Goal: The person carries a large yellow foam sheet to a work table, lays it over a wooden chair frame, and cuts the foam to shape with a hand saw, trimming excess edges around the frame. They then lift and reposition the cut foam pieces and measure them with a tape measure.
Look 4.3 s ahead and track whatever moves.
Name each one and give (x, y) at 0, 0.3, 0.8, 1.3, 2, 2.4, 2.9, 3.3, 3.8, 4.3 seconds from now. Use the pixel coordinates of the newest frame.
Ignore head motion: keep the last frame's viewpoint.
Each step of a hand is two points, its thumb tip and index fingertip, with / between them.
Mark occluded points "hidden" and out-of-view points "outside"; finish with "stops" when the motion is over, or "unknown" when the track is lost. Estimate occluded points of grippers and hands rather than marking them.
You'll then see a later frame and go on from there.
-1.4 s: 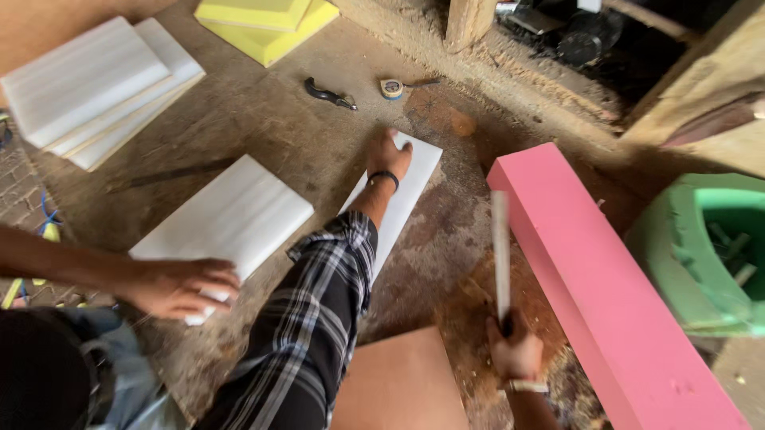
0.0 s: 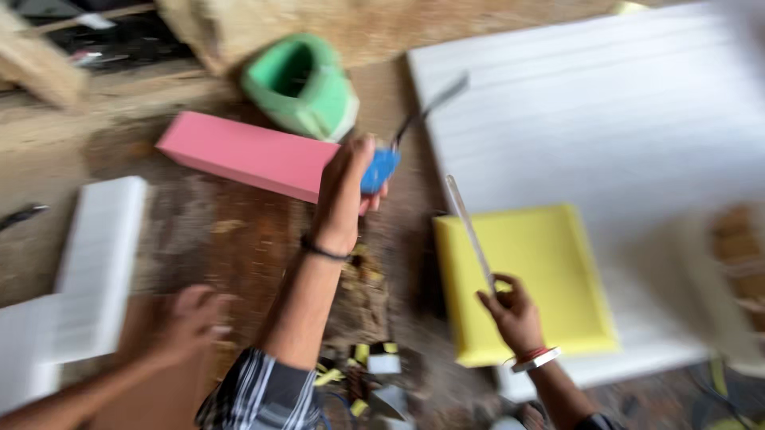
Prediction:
blue tape measure: (379, 170) (639, 316) outside outside outside outside outside outside outside outside
metal hand saw blade: (471, 236) (614, 227) (584, 179) stops
left hand: (362, 141)/(377, 157) (592, 285)/(585, 284) outside outside outside outside outside outside outside outside
right hand: (478, 295)/(487, 284) (624, 272)/(643, 254) outside outside outside outside outside outside outside outside

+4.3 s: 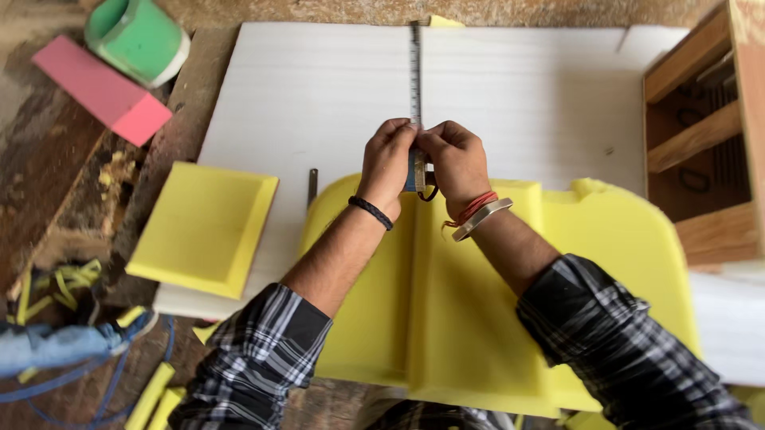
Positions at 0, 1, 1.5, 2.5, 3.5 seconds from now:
blue tape measure: (418, 172) (344, 184) (354, 184) (361, 181) (370, 183)
long bevelled yellow foam pad: (478, 299) (478, 299) (478, 299) (489, 295) (495, 294)
left hand: (414, 120)/(420, 121) (360, 180)/(361, 182) (370, 178)/(372, 181) stops
right hand: (426, 132)/(425, 138) (429, 181)/(428, 183) (429, 181)/(428, 183) (521, 281)/(562, 282) (538, 276)/(562, 274)

